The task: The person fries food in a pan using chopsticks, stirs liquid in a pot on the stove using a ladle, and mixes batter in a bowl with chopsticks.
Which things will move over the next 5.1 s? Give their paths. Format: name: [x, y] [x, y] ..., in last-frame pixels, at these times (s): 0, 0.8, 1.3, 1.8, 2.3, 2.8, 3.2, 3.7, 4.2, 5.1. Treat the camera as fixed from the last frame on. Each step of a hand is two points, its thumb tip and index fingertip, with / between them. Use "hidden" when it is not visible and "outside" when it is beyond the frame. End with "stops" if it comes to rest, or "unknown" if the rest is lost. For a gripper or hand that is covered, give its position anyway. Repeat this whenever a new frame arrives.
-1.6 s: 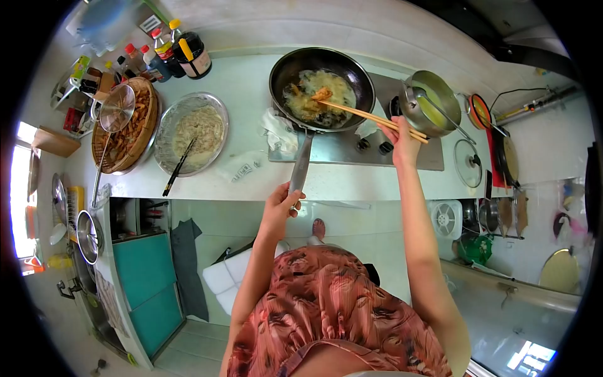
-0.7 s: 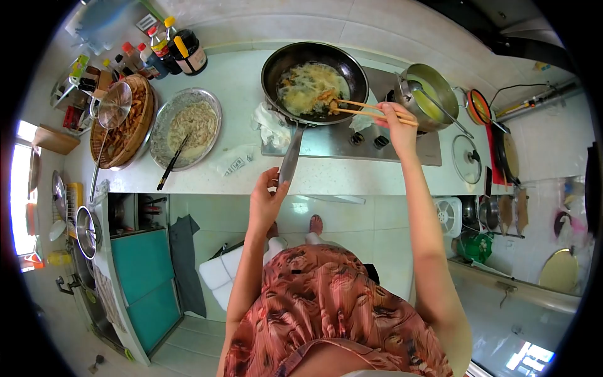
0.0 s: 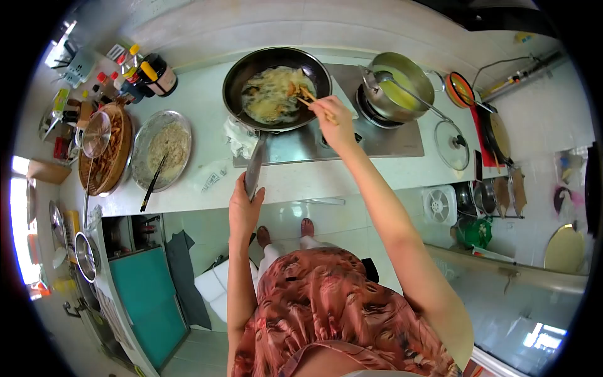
black frying pan: [277, 90] [267, 91] [264, 89] [269, 90] [271, 90] [273, 89] [273, 89] [273, 89] [273, 89] [279, 88]
wooden chopstick: [319, 104] [339, 113] [325, 108] [343, 102] [343, 105] [324, 87] [333, 107] [325, 140] [301, 138] [295, 111]
wooden chopstick: [317, 109] [338, 116] [321, 116] [342, 107] [341, 113] [323, 95] [332, 110] [323, 143] [300, 142] [295, 116]
left hand: [262, 190]/[247, 174] [262, 193]/[247, 173] [262, 198]/[246, 173] [262, 191]/[246, 171] [261, 192]/[244, 171] [261, 193]/[245, 172] [263, 177]/[256, 158] [312, 126]/[328, 139] [301, 134]/[312, 143] [257, 179]/[254, 173]
right hand: [315, 106]/[315, 104] [351, 106]/[347, 110] [334, 106]/[329, 109] [361, 98]/[354, 102] [357, 102]/[350, 106] [323, 79]/[321, 84] [360, 100]/[353, 105] [330, 142]/[330, 140] [302, 145]/[300, 139] [301, 106]/[297, 107]

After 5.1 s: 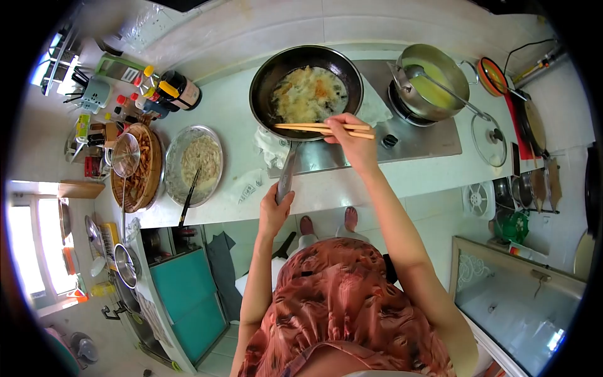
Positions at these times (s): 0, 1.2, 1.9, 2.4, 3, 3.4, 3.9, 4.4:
black frying pan: [306, 94] [299, 95] [295, 97] stops
wooden chopstick: [324, 125] [369, 94] [332, 102] [340, 114] [352, 116] [370, 118] [351, 117] [381, 109]
wooden chopstick: [325, 131] [367, 99] [329, 108] [340, 123] [353, 119] [370, 123] [352, 124] [380, 112]
left hand: [292, 194]/[288, 187] [297, 198]/[292, 200] [296, 197]/[293, 196] [296, 201]/[271, 179] [296, 201]/[277, 180] stops
right hand: [330, 120]/[326, 120] [375, 89]/[372, 89] [342, 95]/[338, 98] [346, 108]/[344, 111] [383, 111]/[380, 112] [389, 112]/[386, 113] [364, 118]/[362, 116] [403, 103]/[400, 100]

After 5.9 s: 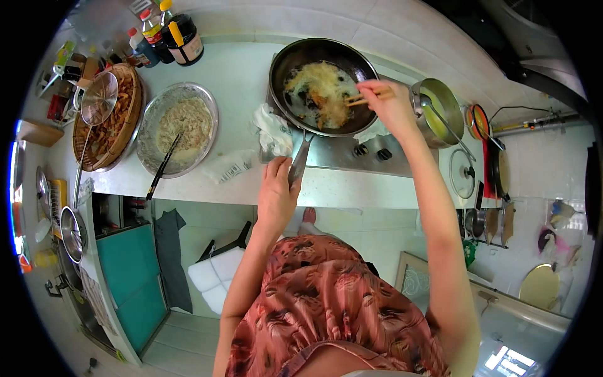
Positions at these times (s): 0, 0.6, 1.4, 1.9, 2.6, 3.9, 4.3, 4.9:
wooden chopstick: [369, 95] [371, 155] [381, 148] [394, 150] [403, 147] [398, 148] [407, 151] [407, 138]
wooden chopstick: [369, 100] [365, 156] [321, 132] [340, 128] [329, 122] [321, 136] [324, 141] [325, 140]
left hand: [297, 179]/[290, 157] [364, 146]/[370, 160] [308, 144]/[303, 148] [317, 148]/[315, 147] [312, 141]/[311, 141] [300, 152]/[297, 153] [302, 158]/[300, 156] [298, 159]/[297, 158]
right hand: [364, 89]/[361, 85] [371, 164]/[375, 152] [379, 155]/[385, 155] [393, 153]/[397, 156] [400, 151]/[406, 153] [403, 149]/[406, 149] [414, 155]/[417, 152] [411, 141]/[414, 140]

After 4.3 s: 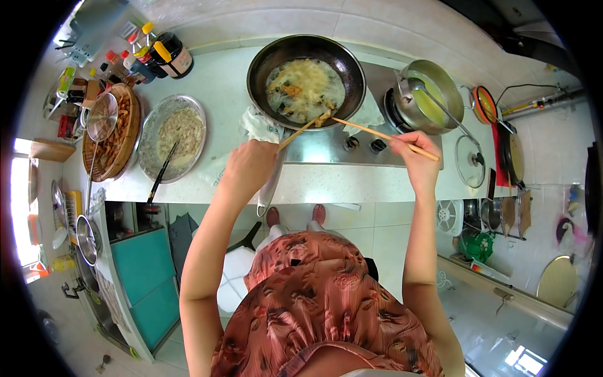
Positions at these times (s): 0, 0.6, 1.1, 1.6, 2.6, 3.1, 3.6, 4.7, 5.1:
wooden chopstick: [385, 138] [378, 122] [374, 112] [360, 103] [368, 125] [349, 128] [358, 132] [377, 132] [374, 130]
wooden chopstick: [294, 136] [295, 135] [288, 130] [259, 102] [264, 120] [266, 128] [269, 128] [294, 121] [268, 104]
left hand: [271, 155]/[272, 154] [268, 156]/[269, 156] [264, 147]/[265, 145] [243, 120]/[244, 122] [247, 141]/[244, 144] [247, 147]/[246, 149] [247, 140]/[247, 143] [263, 131]/[263, 132] [239, 121]/[241, 121]
right hand: [393, 141]/[397, 138] [383, 125]/[388, 124] [375, 117]/[381, 116] [367, 101]/[367, 104] [377, 126]/[379, 129] [365, 126]/[365, 128] [364, 131]/[366, 135] [384, 135]/[389, 136] [382, 133]/[386, 132]

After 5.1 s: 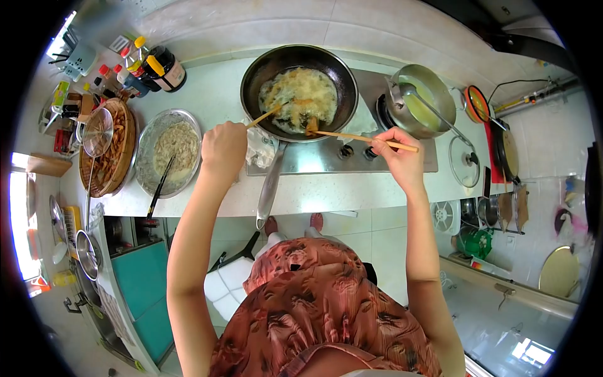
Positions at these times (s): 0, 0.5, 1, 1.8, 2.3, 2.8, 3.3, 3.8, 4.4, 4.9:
wooden chopstick: [367, 139] [365, 108] [336, 114] [367, 133] [339, 144] [369, 110] [330, 103] [329, 124] [321, 147] [323, 147]
wooden chopstick: [262, 118] [247, 107] [248, 117] [253, 140] [259, 136] [244, 110] [237, 132] [236, 135] [233, 135] [248, 126]
left hand: [235, 136]/[236, 136] [232, 120]/[231, 121] [225, 134]/[227, 133] [225, 164]/[232, 155] [231, 162]/[237, 152] [224, 134]/[225, 136] [223, 156]/[223, 148] [219, 162]/[221, 155] [212, 166]/[219, 156] [232, 140]/[233, 143]
right hand: [375, 142]/[378, 141] [372, 105]/[371, 107] [357, 112]/[356, 113] [384, 134]/[382, 134] [347, 149]/[349, 148] [374, 112]/[374, 111] [346, 101]/[344, 100] [344, 123]/[342, 123] [330, 152]/[330, 150] [333, 150]/[333, 148]

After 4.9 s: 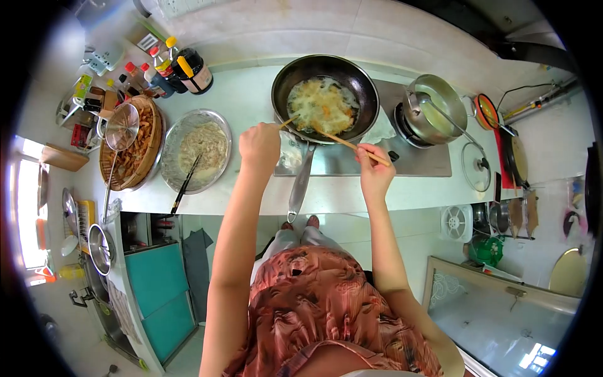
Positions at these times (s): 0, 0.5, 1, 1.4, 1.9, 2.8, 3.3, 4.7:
wooden chopstick: [352, 146] [358, 153] [349, 170] [301, 175] [315, 162] [351, 114] [375, 102] [323, 115]
wooden chopstick: [284, 124] [294, 133] [274, 140] [287, 145] [312, 161] [348, 116] [375, 107] [322, 121]
left hand: [269, 137]/[268, 140] [272, 151]/[274, 154] [245, 162]/[250, 157] [275, 166]/[280, 149] [308, 157]/[312, 153] [294, 193]/[294, 185] stops
right hand: [361, 149]/[361, 148] [373, 159]/[372, 155] [358, 184]/[360, 181] [299, 187]/[295, 176] [312, 178]/[305, 166] [344, 115]/[355, 113] [380, 99]/[380, 100] [333, 112]/[330, 117]

